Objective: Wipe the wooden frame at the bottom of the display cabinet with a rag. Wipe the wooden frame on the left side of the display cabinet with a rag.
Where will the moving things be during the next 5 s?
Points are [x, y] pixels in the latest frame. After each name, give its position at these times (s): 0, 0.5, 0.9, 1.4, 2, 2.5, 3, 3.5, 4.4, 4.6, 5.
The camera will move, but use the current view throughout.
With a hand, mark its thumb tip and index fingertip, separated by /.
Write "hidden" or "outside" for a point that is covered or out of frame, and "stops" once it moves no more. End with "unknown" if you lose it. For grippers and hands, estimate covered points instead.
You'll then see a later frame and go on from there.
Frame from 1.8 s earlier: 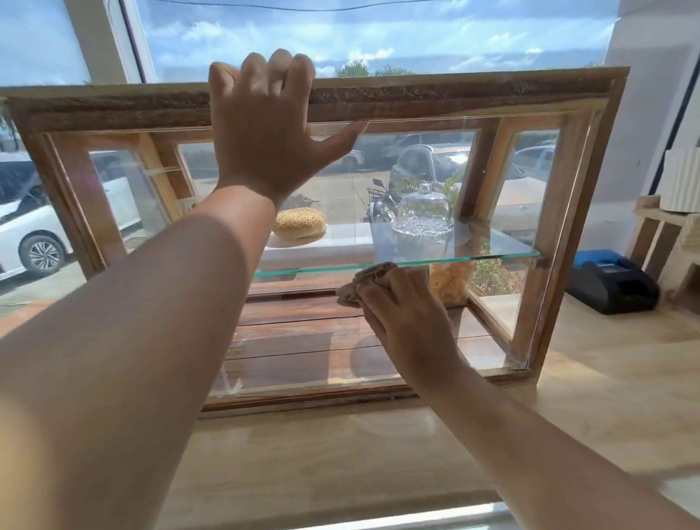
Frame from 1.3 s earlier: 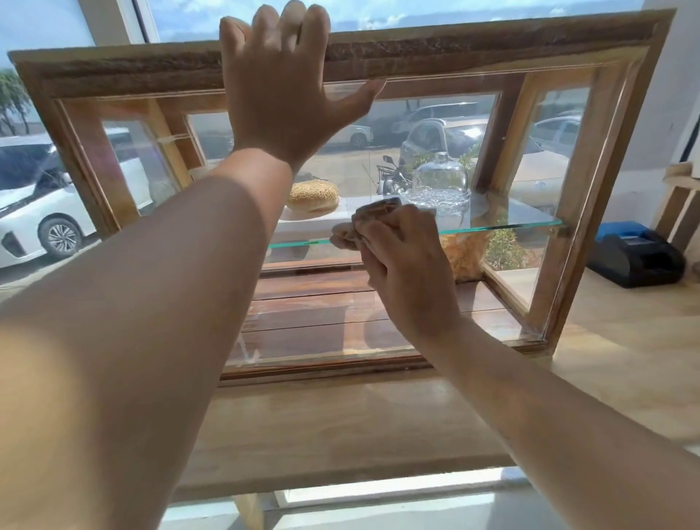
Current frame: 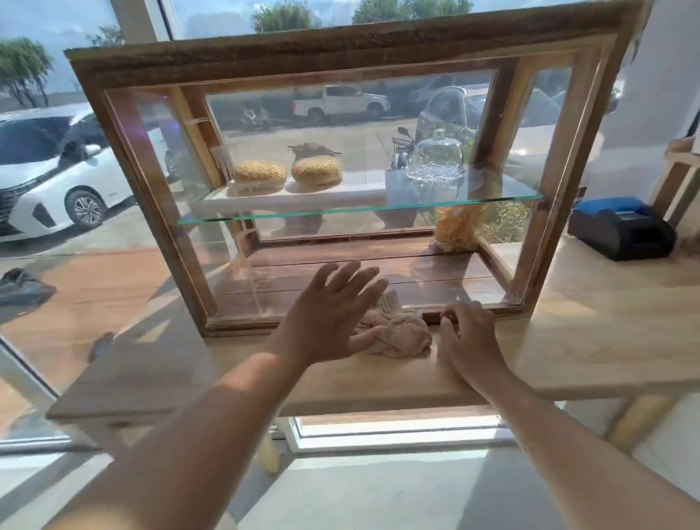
beige cloth rag: [396, 333] [393, 334] [341, 340] [335, 345] [336, 332] [342, 308] [297, 127] [278, 114] [303, 94] [280, 100] [135, 107]
left hand: [380, 325]/[379, 278] [393, 345]/[380, 323] [339, 321]/[323, 319] [347, 348]/[333, 329] [341, 351]/[318, 323] [329, 331]/[321, 316] [285, 152]/[276, 117] [262, 129]/[245, 120] [307, 120]/[300, 93] [278, 125]/[270, 103] [148, 123]/[125, 113]
right hand: [445, 320]/[443, 321] [445, 323]/[439, 326] [436, 328]/[435, 332] [431, 331]/[434, 334] [402, 336]/[400, 332] [364, 134]/[361, 122] [324, 72]/[336, 13] [323, 61]/[341, 9] [331, 63]/[340, 1] stops

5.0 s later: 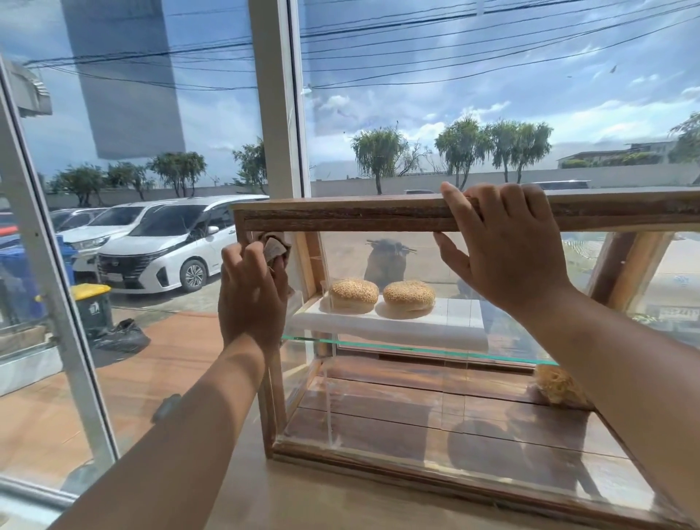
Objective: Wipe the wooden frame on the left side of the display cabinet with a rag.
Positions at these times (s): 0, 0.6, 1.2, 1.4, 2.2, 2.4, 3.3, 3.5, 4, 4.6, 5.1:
beige cloth rag: [271, 249] [368, 267] [353, 257] [346, 260] [343, 273] [293, 270] [343, 259] [410, 259] [292, 259] [426, 333] [394, 367]
left hand: [276, 258]/[261, 249] [366, 280]/[352, 268] [355, 273]/[343, 259] [348, 275]/[333, 263] [341, 288]/[333, 261] [297, 281]/[282, 267] [344, 277]/[330, 259] [397, 272]/[398, 254] [295, 270]/[281, 257] [422, 358]/[420, 318] [381, 374]/[382, 369]
right hand: [446, 220]/[462, 176] [443, 221]/[462, 177] [431, 224]/[464, 192] [430, 222]/[464, 192] [431, 221]/[467, 192] stops

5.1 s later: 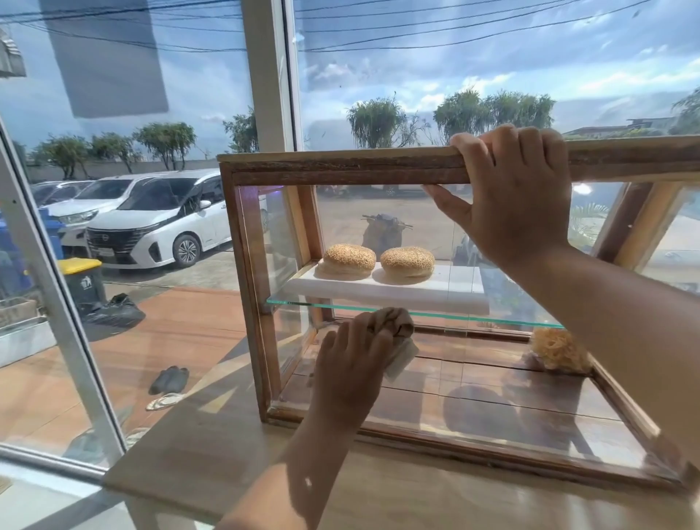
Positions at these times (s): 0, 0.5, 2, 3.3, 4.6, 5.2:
beige cloth rag: [392, 331] [300, 350] [295, 355] [313, 407] [367, 457] [341, 442]
left hand: [379, 338]/[379, 333] [308, 354]/[292, 352] [298, 365]/[279, 347] [304, 411]/[302, 380] [357, 425]/[349, 419] [342, 417]/[320, 397]

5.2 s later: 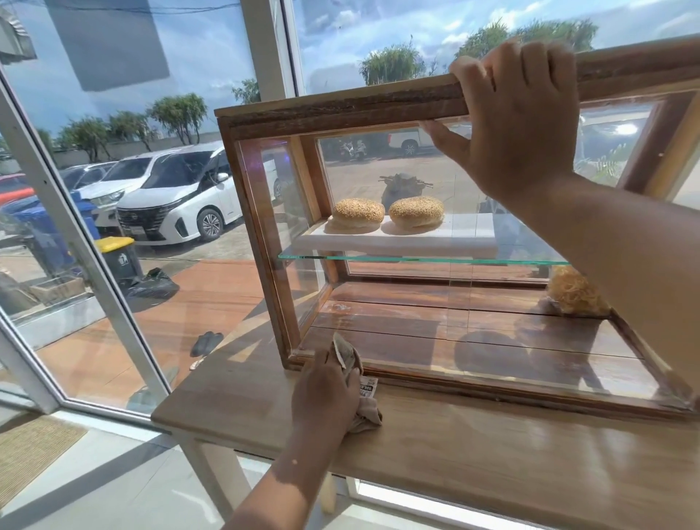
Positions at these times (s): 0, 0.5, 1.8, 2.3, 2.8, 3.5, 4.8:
beige cloth rag: [355, 382] [439, 398] [392, 193] [371, 297] [368, 334] [338, 282] [309, 366]
left hand: [355, 360]/[335, 344] [433, 413]/[434, 384] [383, 187]/[375, 168] [367, 311]/[365, 273] [361, 363]/[364, 314] [329, 295]/[325, 249] [295, 356]/[298, 343]

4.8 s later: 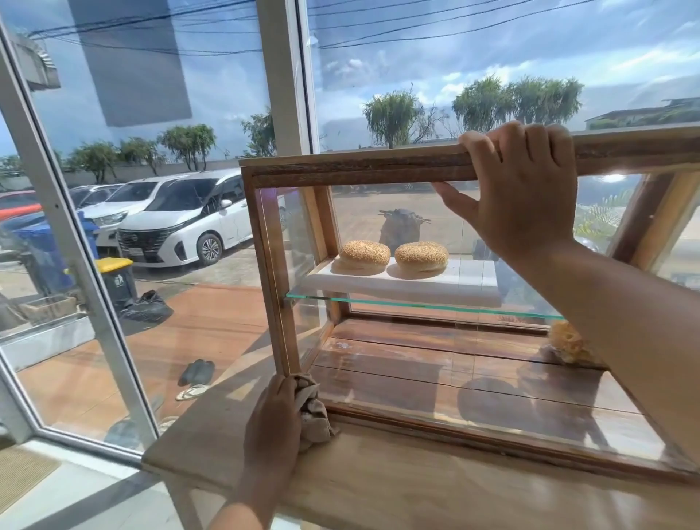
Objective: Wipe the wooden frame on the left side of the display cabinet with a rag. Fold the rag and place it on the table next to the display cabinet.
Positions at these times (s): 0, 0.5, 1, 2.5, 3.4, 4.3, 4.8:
beige cloth rag: [311, 409] [301, 241] [324, 398] [401, 427] [444, 408] [474, 472] [513, 478]
left hand: [297, 397]/[300, 384] [259, 220]/[273, 201] [305, 372]/[313, 357] [395, 438]/[396, 420] [427, 413]/[438, 376] [438, 472]/[453, 443] [471, 408]/[459, 436]
right hand: [446, 167]/[484, 134] [445, 167]/[485, 134] [445, 167]/[486, 134] [445, 169]/[483, 135] [482, 214]/[491, 158] [514, 482]/[508, 469] [544, 417]/[541, 451]

